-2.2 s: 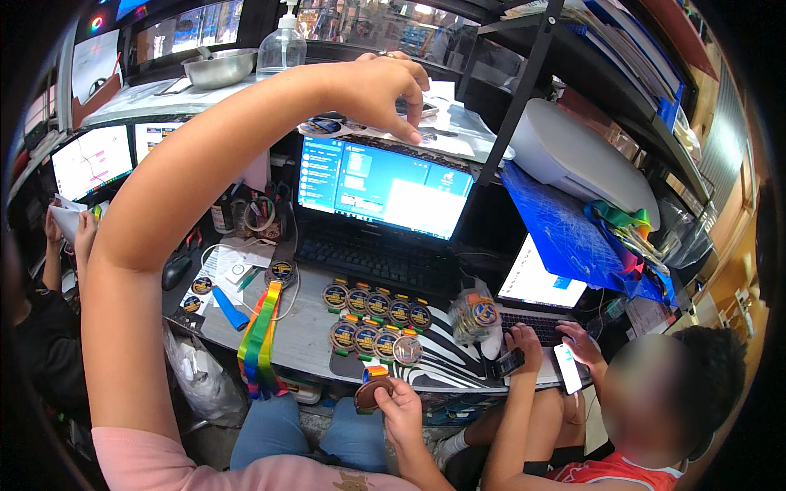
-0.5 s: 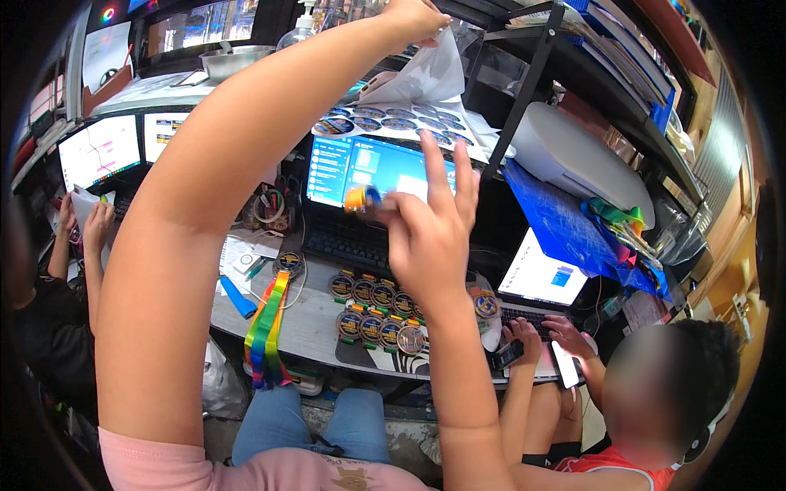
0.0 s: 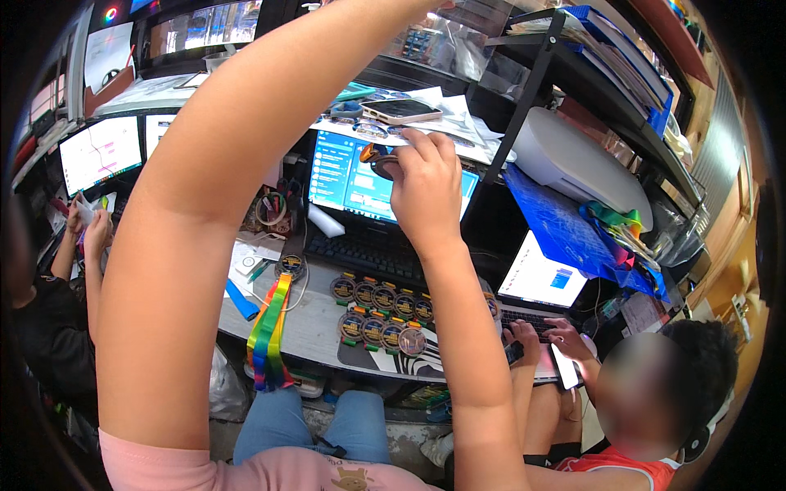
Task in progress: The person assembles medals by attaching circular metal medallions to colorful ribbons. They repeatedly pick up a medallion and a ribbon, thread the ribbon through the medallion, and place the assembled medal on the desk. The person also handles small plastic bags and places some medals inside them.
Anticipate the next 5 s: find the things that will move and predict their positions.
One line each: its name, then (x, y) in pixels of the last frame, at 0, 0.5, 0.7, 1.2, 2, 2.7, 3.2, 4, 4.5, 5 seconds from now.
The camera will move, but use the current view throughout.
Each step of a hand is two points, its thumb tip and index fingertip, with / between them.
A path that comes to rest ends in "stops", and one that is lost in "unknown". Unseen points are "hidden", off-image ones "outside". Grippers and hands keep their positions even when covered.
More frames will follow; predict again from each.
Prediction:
bronze medal with folded rainbow ribbon: (384, 163) (381, 271) (393, 334) (383, 390) (414, 404) (412, 399) (370, 377) (321, 389) (402, 344) (366, 337)
small clear plastic bag: hidden hidden hidden (350, 365) (392, 380) (383, 354) (371, 342) (337, 360) (331, 379) (327, 382)
left hand: outside (356, 61)/(354, 54) (284, 269)/(288, 256) (331, 399)/(330, 376) (328, 342)/(335, 330) (310, 284)/(322, 339) (328, 325)/(352, 320) (331, 347)/(338, 338) (331, 352)/(327, 335) (337, 363)/(335, 347)
right hand: (396, 168)/(400, 158) (390, 276)/(391, 265) (389, 340)/(386, 312) (383, 396)/(380, 384) (414, 409)/(411, 395) (404, 396)/(407, 386) (373, 379)/(374, 359) (322, 397)/(320, 385) (402, 349)/(413, 336) (361, 342)/(374, 328)

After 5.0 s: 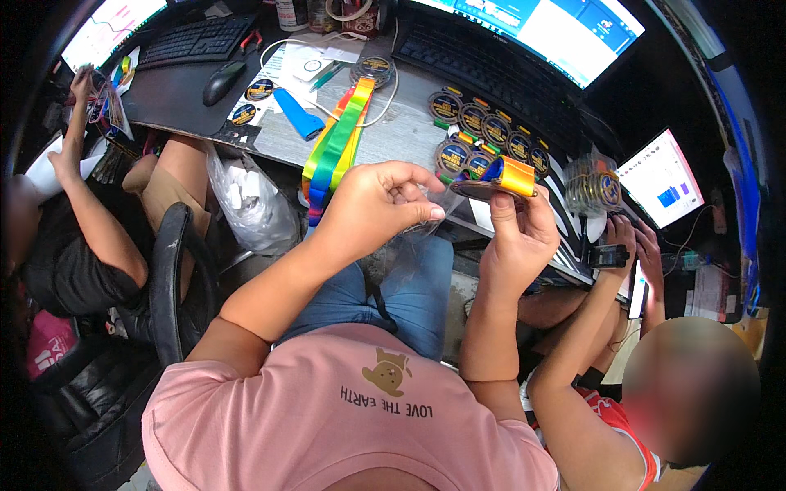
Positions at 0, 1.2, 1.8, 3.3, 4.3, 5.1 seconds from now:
bronze medal with folded rainbow ribbon: (491, 187) (498, 201) (470, 203) (413, 223) (428, 228) (432, 244)
small clear plastic bag: (415, 239) (413, 242) (413, 221) (416, 220) (429, 220) (433, 232)
left hand: (435, 214)/(435, 189) (433, 244)/(448, 202) (440, 226)/(451, 182) (433, 206)/(441, 170) (422, 186)/(442, 179) (405, 173)/(414, 178)
right hand: (484, 192)/(506, 175) (507, 206)/(519, 182) (457, 216)/(480, 193) (431, 241)/(436, 228) (474, 203)/(476, 180) (495, 218)/(490, 219)

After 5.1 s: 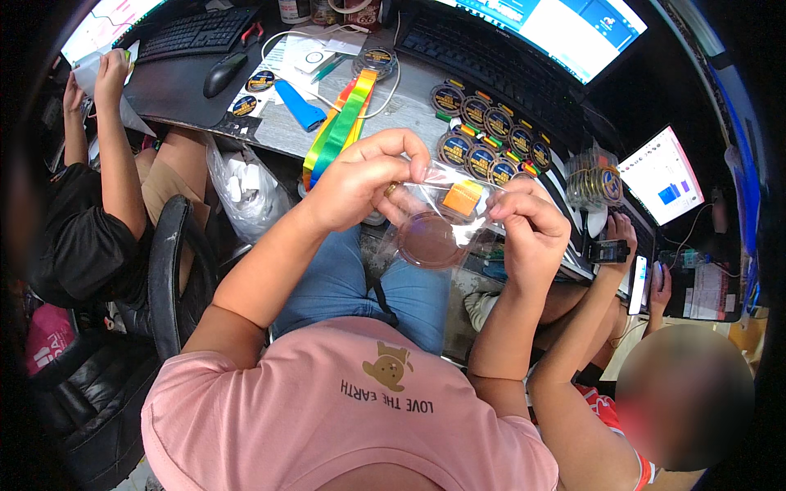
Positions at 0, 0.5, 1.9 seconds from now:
bronze medal with folded rainbow ribbon: (435, 234) (452, 213) (445, 195)
small clear plastic bag: (436, 222) (450, 203) (445, 193)
left hand: (408, 163)/(417, 168) (384, 119)/(438, 123) (425, 174)/(439, 163)
right hand: (498, 209)/(493, 210) (507, 203)/(502, 202) (468, 205)/(474, 195)

